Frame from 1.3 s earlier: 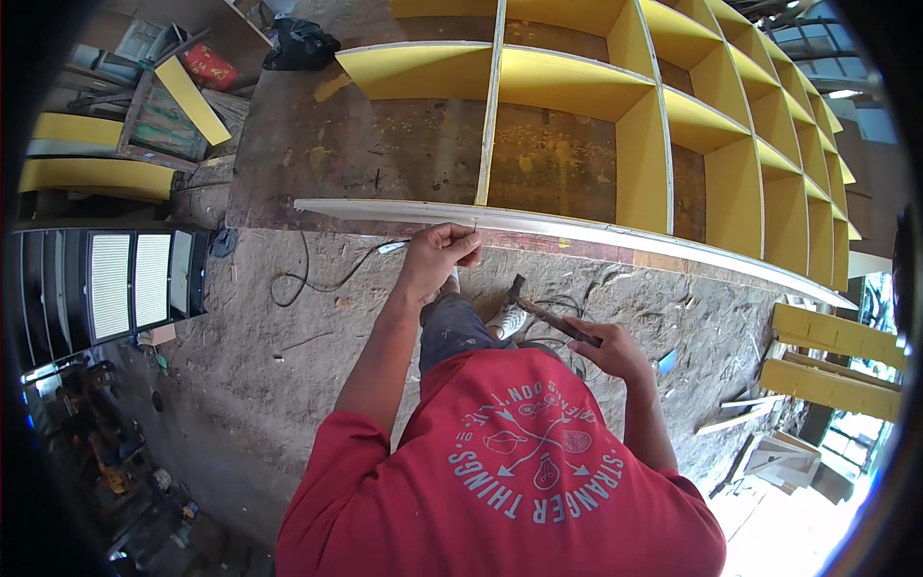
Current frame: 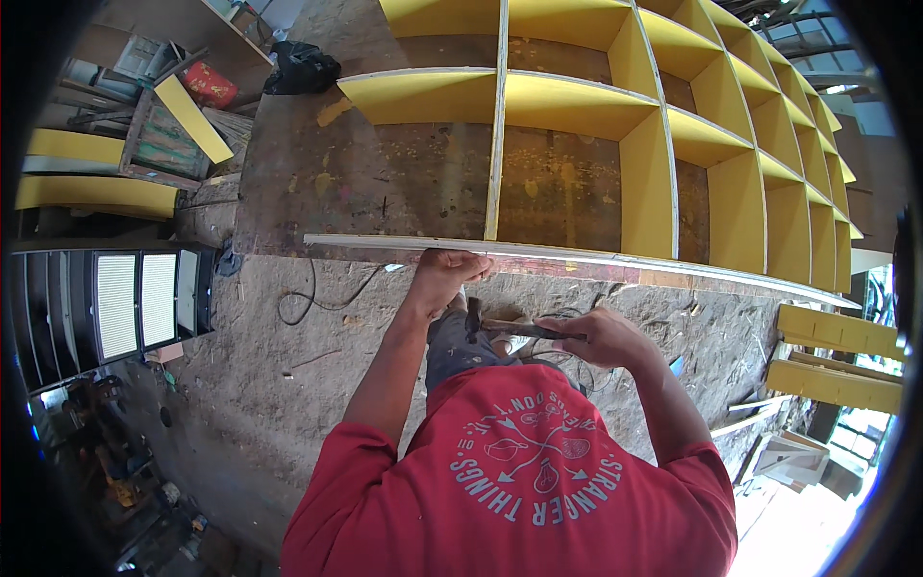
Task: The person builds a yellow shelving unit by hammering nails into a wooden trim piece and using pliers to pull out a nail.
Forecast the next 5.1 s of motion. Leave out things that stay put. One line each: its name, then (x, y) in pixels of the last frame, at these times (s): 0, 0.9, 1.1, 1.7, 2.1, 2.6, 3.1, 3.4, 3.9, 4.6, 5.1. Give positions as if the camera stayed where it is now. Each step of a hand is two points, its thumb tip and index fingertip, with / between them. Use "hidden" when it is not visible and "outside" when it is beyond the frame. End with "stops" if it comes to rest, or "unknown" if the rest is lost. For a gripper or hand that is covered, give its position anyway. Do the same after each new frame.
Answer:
hammer with dark worn handle: (516, 329) (520, 317) (521, 339) (513, 368) (515, 346) (495, 162) (482, 149) (467, 145) (474, 193) (429, 163) (437, 173)
left hand: (484, 263)/(489, 262) (485, 257)/(489, 261) (485, 257)/(488, 260) (486, 209)/(465, 210) (480, 177)/(472, 176) (447, 257)/(420, 233) (453, 267)/(433, 243) (452, 267)/(437, 243) (452, 261)/(436, 241) (449, 258)/(433, 231) (344, 219)/(339, 206)
right hand: (560, 350)/(541, 325) (567, 331)/(548, 307) (566, 336)/(546, 310) (560, 369)/(539, 350) (561, 365)/(547, 340) (535, 177)/(524, 152) (516, 165)/(503, 165) (503, 172)/(487, 172) (509, 194)/(502, 192) (461, 177)/(452, 154) (471, 196)/(466, 180)

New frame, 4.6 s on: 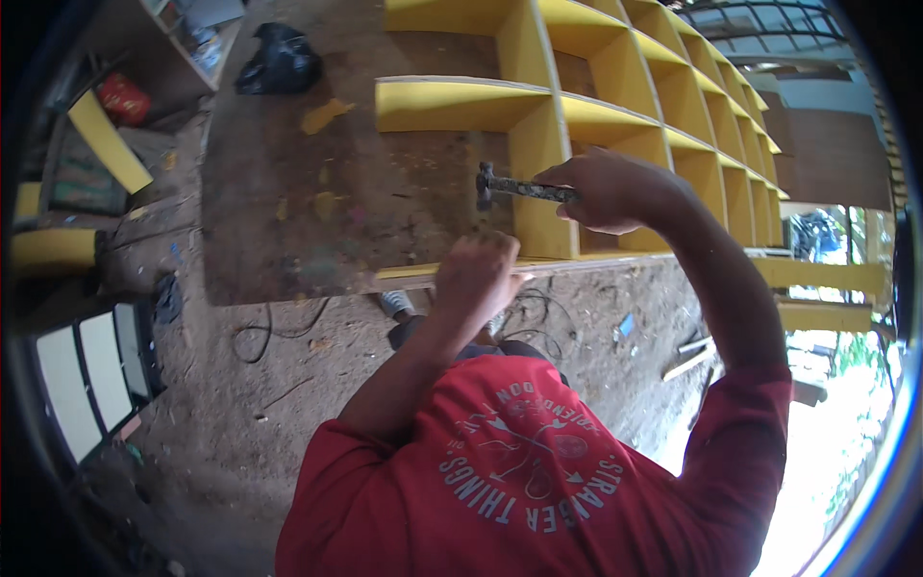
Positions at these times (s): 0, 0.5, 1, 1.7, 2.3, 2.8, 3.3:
hammer with dark worn handle: (522, 189) (473, 187) (509, 239) (514, 216) (207, 372) (117, 358) (58, 245)
left hand: (525, 277)/(508, 254) (422, 253)/(407, 237) (446, 267)/(421, 252) (423, 248)/(396, 246) (189, 359)/(194, 333) (106, 350)/(107, 345) unknown
right hand: (569, 209)/(542, 181) (516, 211)/(503, 194) (509, 253)/(513, 244) (570, 263)/(551, 237) (238, 414)/(240, 384) (129, 361)/(132, 348) (76, 259)/(85, 249)

